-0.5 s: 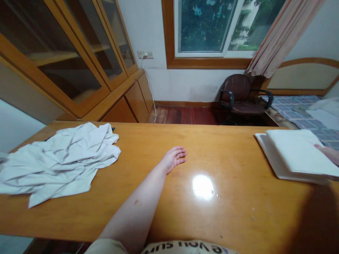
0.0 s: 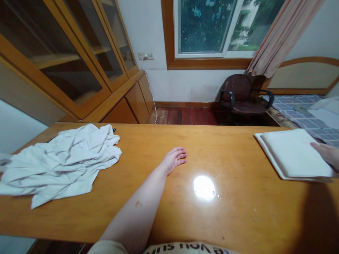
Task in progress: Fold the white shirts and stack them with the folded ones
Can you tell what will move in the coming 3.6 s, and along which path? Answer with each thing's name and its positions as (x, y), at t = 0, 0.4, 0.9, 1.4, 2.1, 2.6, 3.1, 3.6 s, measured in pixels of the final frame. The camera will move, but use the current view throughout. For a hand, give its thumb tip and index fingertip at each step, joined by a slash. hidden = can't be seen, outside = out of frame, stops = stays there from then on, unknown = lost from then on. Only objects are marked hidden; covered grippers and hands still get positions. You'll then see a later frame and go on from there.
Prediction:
white button-up shirt: (66, 159) (66, 159) (66, 159) (66, 159) (66, 159) (62, 161) (69, 161) (140, 180)
left hand: (182, 152)/(183, 150) (183, 152)/(183, 150) (183, 152)/(183, 150) (183, 153)/(184, 150) (150, 148)/(144, 142) (93, 157)/(89, 153) (72, 142)/(78, 137) (176, 165)/(181, 164)
right hand: (309, 142)/(302, 144) (291, 136)/(298, 134) (273, 143)/(287, 137) (235, 150)/(233, 146) (191, 163)/(191, 152) (192, 163)/(191, 152) unknown

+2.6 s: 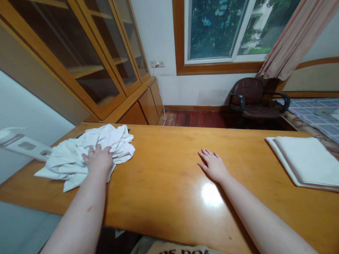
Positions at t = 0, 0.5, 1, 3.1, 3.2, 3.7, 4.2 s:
white button-up shirt: (90, 153) (98, 152) (154, 170) (193, 169) (192, 170) (192, 184) (193, 187)
left hand: (112, 152)/(109, 148) (99, 137)/(104, 133) (184, 163)/(190, 162) (182, 169)/(183, 166) (181, 168)/(182, 169) (177, 178)/(177, 180) (169, 159)/(172, 154)

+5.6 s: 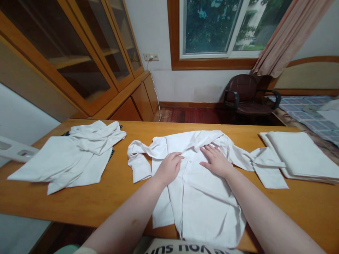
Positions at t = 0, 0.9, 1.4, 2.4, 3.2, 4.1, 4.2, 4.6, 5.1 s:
white button-up shirt: (197, 183) (193, 189) (195, 190) (200, 204) (196, 195) (195, 191) stops
left hand: (179, 163)/(186, 159) (171, 182)/(171, 165) (162, 226)/(173, 187) (179, 205)/(187, 191) (179, 158)/(177, 158) (182, 160)/(177, 149) (181, 156)/(177, 146) (178, 153)/(177, 143) (187, 156)/(187, 146)
right hand: (201, 162)/(201, 149) (206, 171)/(201, 154) (224, 229)/(212, 190) (230, 170)/(226, 158) (213, 146)/(215, 146) (214, 148)/(215, 136) (213, 149)/(218, 135) (208, 152)/(207, 143) (206, 154)/(206, 145)

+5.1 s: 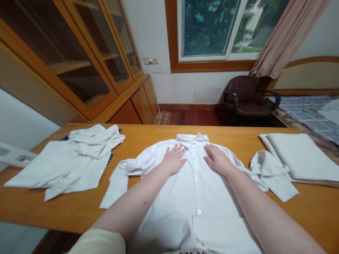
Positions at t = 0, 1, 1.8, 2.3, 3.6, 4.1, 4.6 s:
white button-up shirt: (195, 195) (196, 192) (196, 190) (196, 191) (189, 191) (183, 188) (177, 188)
left hand: (186, 159)/(186, 149) (195, 149)/(198, 140) (178, 134)/(178, 135) (200, 154)/(200, 143) (185, 149)/(186, 139) (179, 147)/(181, 138) (192, 161)/(193, 149)
right hand: (206, 157)/(205, 148) (206, 156)/(207, 142) (204, 158)/(204, 145) (203, 159)/(203, 147) (220, 155)/(222, 146) (239, 174)/(240, 168) (213, 203)/(210, 181)

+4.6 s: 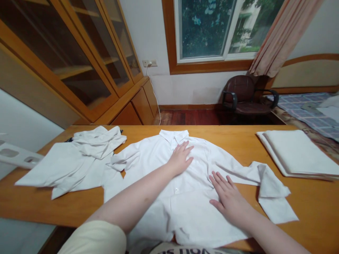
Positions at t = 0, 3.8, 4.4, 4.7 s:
white button-up shirt: (177, 185) (170, 184) (173, 184) (178, 182)
left hand: (191, 159)/(192, 148) (204, 157)/(202, 145) (183, 154)/(179, 143) (189, 150)/(185, 139)
right hand: (212, 199)/(208, 178) (288, 173)/(293, 167) (201, 157)/(206, 146) (217, 151)/(219, 142)

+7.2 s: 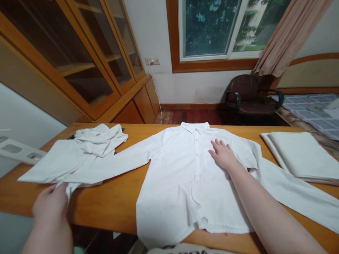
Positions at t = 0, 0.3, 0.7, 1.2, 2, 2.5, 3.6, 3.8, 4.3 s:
left hand: (68, 179)/(69, 183) (99, 160)/(92, 158) (172, 154)/(171, 143) (152, 154)/(145, 147) (88, 185)/(67, 180) unknown

